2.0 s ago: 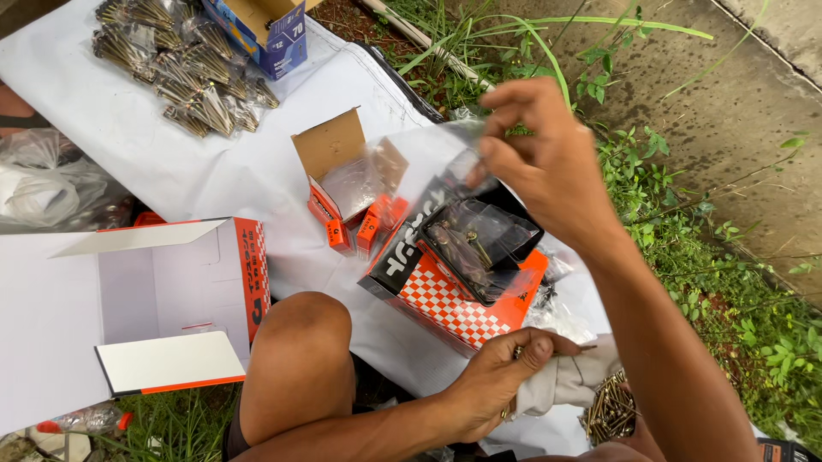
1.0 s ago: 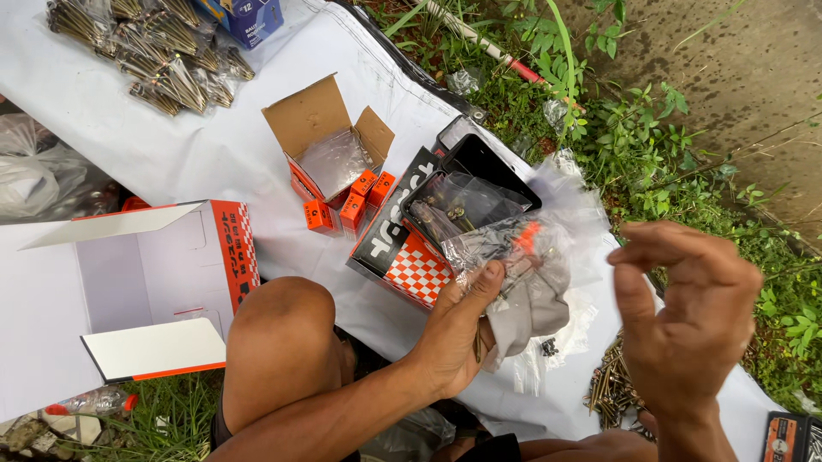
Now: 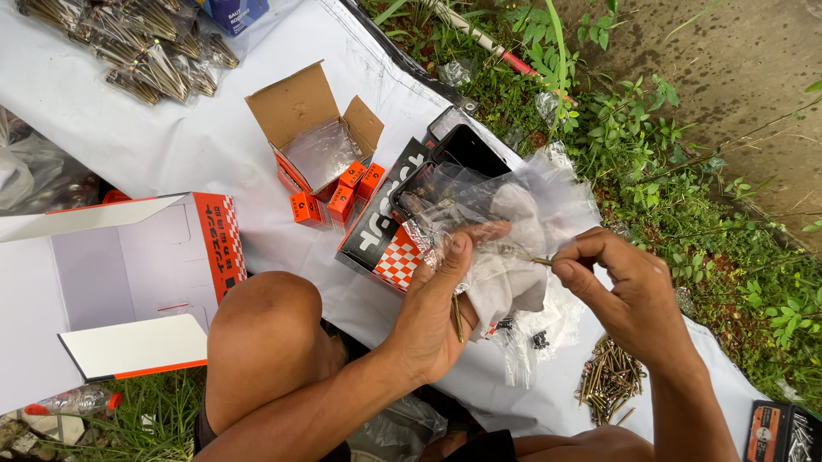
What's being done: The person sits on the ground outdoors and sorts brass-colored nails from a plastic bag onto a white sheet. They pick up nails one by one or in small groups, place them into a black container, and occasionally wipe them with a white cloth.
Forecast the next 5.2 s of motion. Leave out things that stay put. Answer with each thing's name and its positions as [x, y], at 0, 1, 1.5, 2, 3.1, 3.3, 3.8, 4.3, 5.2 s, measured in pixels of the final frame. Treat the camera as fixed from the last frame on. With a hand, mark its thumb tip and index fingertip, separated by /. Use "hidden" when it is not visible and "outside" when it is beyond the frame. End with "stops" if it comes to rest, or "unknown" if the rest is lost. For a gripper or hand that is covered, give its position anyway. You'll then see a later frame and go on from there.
clear plastic bag: [495, 237] [513, 245] [519, 242] [511, 240] [528, 262] [529, 261] [534, 260] [534, 267] [535, 260]
white cloth: [507, 269] [529, 269] [547, 267] [539, 252] [550, 260] [557, 267] [565, 276] [571, 309] [559, 286]
long brass screw: [529, 258] [557, 284] [572, 298] hidden hidden [575, 317] [568, 309] [577, 315] [564, 325]
long brass screw: [457, 317] [482, 330] [489, 332] [494, 331] [507, 345] [508, 345] [508, 342] [505, 351] [497, 346]
left hand: [465, 239]/[504, 229] [496, 256]/[532, 251] [500, 256]/[538, 250] [493, 250]/[531, 243] [521, 265]/[555, 256] [523, 266]/[559, 262] [518, 264]/[557, 257] [526, 273]/[565, 278] [515, 267]/[552, 268]
right hand: [559, 267]/[560, 262] [529, 303]/[536, 294] [587, 278]/[592, 268] [540, 301]/[536, 293] [562, 284]/[572, 276] [576, 283]/[585, 264] [591, 281]/[593, 262] [604, 271]/[612, 258] [621, 282]/[629, 267]

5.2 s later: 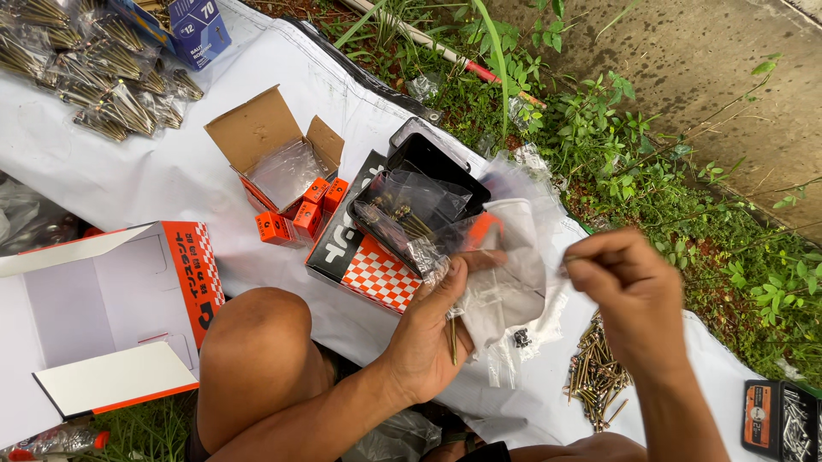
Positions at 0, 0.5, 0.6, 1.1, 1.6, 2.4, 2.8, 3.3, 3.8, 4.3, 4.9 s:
clear plastic bag: [485, 254] [484, 262] [486, 261] [490, 257] [454, 250] [480, 261] [486, 266] [488, 266] [484, 266] [493, 271] [507, 285]
white cloth: [506, 276] [504, 301] [504, 295] [505, 303] [485, 251] [493, 258] [510, 304] [512, 308] [505, 307] [510, 317] [510, 332]
long brass screw: [522, 315] [516, 321] [520, 312] [547, 283] [532, 291] [507, 303] [512, 306] [554, 256] [621, 246] [601, 271] [556, 299]
long brass screw: [452, 339] [452, 340] [452, 340] [452, 338] [448, 328] [452, 339] [456, 345] [456, 345] [452, 344] [459, 349] [459, 361]
left hand: [462, 262]/[500, 260] [467, 264]/[500, 269] [467, 263]/[501, 266] [464, 260]/[499, 264] [445, 249]/[482, 238] [458, 259]/[489, 248] [474, 269]/[503, 274] [475, 269]/[508, 270] [469, 268]/[494, 269] [482, 276]/[511, 273] [493, 285]/[518, 283]
right hand: [571, 268]/[575, 253] [535, 277]/[534, 273] [542, 271]/[544, 264] [574, 247]/[581, 230] [499, 299]/[503, 293] [525, 264]/[527, 262] [550, 263]/[547, 254] [565, 255]/[562, 242] [657, 232]/[671, 227] [632, 267]/[678, 269] [579, 283]/[595, 272]

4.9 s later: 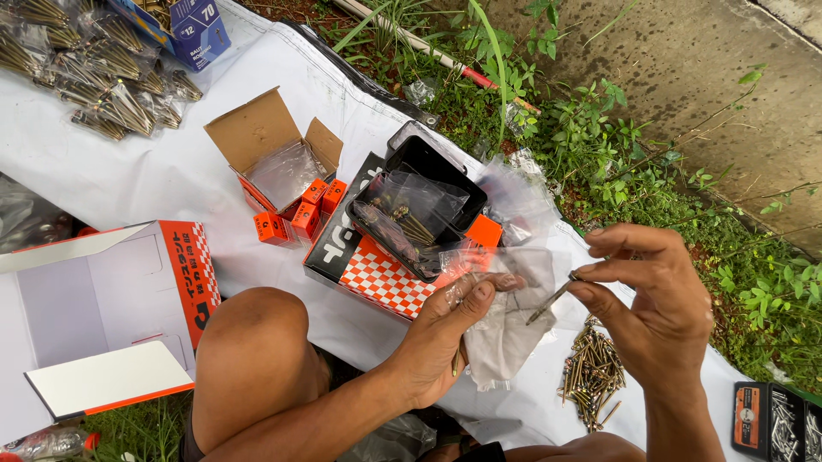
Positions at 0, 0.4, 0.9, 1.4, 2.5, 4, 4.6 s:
clear plastic bag: [503, 285] [501, 276] [507, 283] [506, 277] [460, 262] [490, 288] [483, 285]
white cloth: [506, 331] [509, 324] [510, 324] [510, 297] [486, 242] [508, 314] [490, 270]
long brass screw: [551, 299] [509, 289] [498, 305] [487, 295] hidden [470, 305] [467, 305]
long brass screw: [456, 359] [455, 358] [455, 351] [457, 339] [447, 317] [513, 325] hidden
left hand: [489, 285]/[514, 284] [490, 287]/[511, 267] [486, 284]/[517, 276] [471, 270]/[504, 264] [451, 256]/[477, 254] [470, 279]/[490, 284] [458, 278]/[484, 272]
right hand: [573, 283]/[589, 272] [594, 292]/[535, 269] [557, 290]/[559, 275] [546, 301]/[551, 262] [455, 342]/[463, 319] [544, 283]/[537, 278] [512, 286]/[520, 274]

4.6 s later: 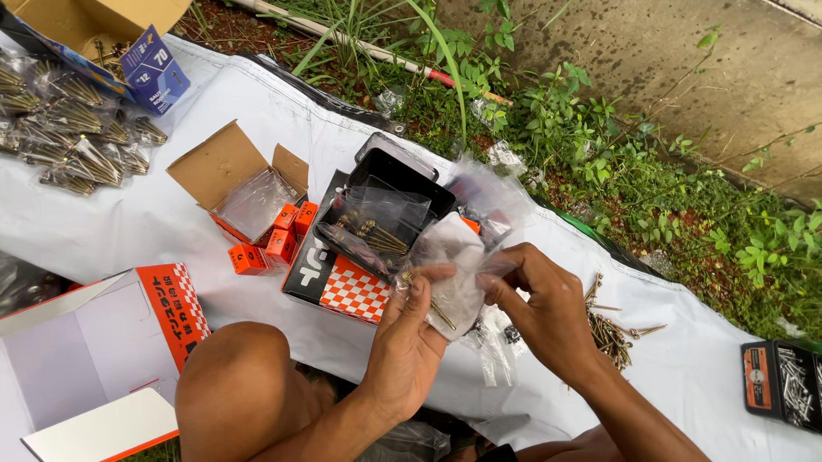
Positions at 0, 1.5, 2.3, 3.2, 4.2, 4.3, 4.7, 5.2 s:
clear plastic bag: [450, 285] [460, 293] [461, 285] [433, 279] [500, 303] [507, 310] [488, 308] [483, 304]
white cloth: [452, 269] [481, 324] [465, 287] [457, 301] [483, 335] [483, 343] [486, 333] [479, 321]
long brass screw: [434, 308] [441, 324] [434, 309] [414, 303] hidden hidden hidden hidden
long brass screw: hidden [535, 263] [499, 275] [511, 266] [508, 284] hidden hidden hidden
left hand: [420, 283]/[448, 272] [440, 291]/[459, 299] [425, 280]/[448, 273] [415, 272]/[425, 270] [474, 317]/[499, 315] [472, 315]/[496, 310] [461, 304]/[490, 297] [451, 299]/[479, 302]
right hand: [480, 281]/[487, 268] [552, 244]/[560, 234] [530, 277]/[537, 259] [536, 261]/[536, 248] [518, 277]/[529, 259] [508, 277]/[518, 266] [500, 277]/[507, 270] [504, 267]/[510, 271]

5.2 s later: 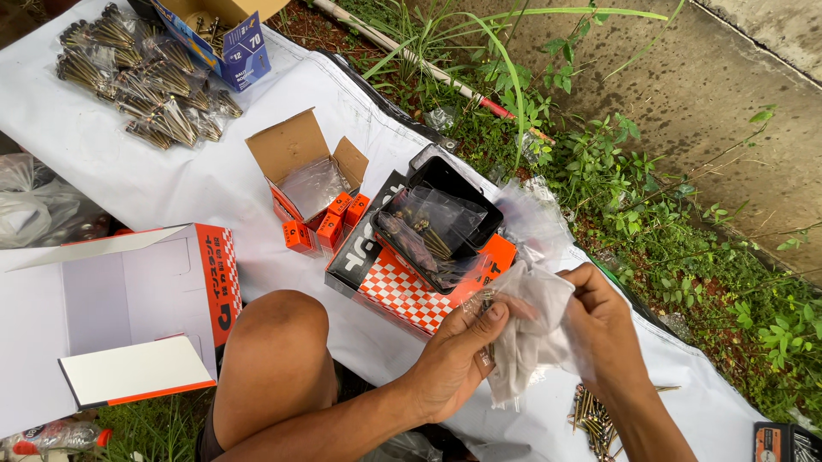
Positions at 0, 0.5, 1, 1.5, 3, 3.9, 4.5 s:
clear plastic bag: [527, 321] [533, 324] [521, 314] [498, 300] [522, 306] [527, 302] [528, 314]
white cloth: [527, 334] [530, 330] [537, 325] [511, 300] [532, 307] [541, 314] [548, 317]
long brass screw: hidden hidden hidden [598, 293] [635, 283] [635, 280] [648, 287]
left hand: [504, 308]/[528, 316] [507, 315]/[526, 319] [496, 305]/[522, 310] [483, 291]/[503, 289] [504, 293]/[525, 282] [512, 299]/[535, 287] [517, 304]/[539, 297]
right hand: [548, 291]/[554, 296] [574, 281]/[575, 277] [582, 282]/[590, 278] [634, 276]/[642, 266] [670, 292]/[703, 282] [664, 280]/[689, 279] [684, 284]/[721, 285]

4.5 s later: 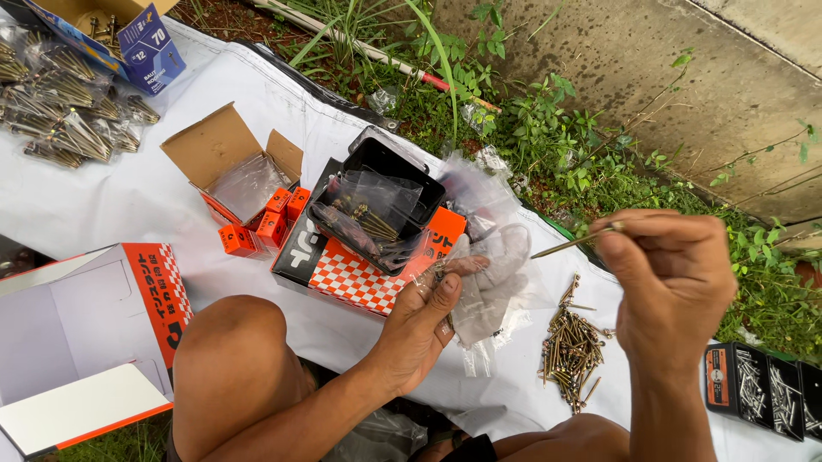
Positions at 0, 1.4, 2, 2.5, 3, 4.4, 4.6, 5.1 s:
clear plastic bag: [469, 285] [474, 291] [477, 293] [477, 303] [524, 264] [464, 264] [455, 236] [467, 256]
white cloth: [488, 285] [486, 325] [484, 330] [485, 325] [548, 296] [498, 228] [495, 207] [486, 248]
long brass screw: hidden hidden [449, 307] [444, 304] [497, 274] [459, 272] [458, 266] [454, 263]
long brass screw: [573, 241] [501, 279] [451, 301] [447, 305] [501, 276] [461, 276] [459, 270] [457, 266]
left hand: [456, 277]/[479, 267] [463, 295]/[489, 276] [465, 303]/[480, 289] [460, 296]/[469, 284] [528, 258]/[536, 247] [462, 246]/[478, 236] [452, 229]/[469, 218] [461, 237]/[476, 225]
right hand: [603, 233]/[636, 229] [519, 285]/[509, 266] [533, 272]/[523, 258] [576, 314]/[579, 297] [568, 317]/[580, 305] [487, 278]/[487, 247] [486, 257]/[477, 230] [486, 257]/[484, 212]

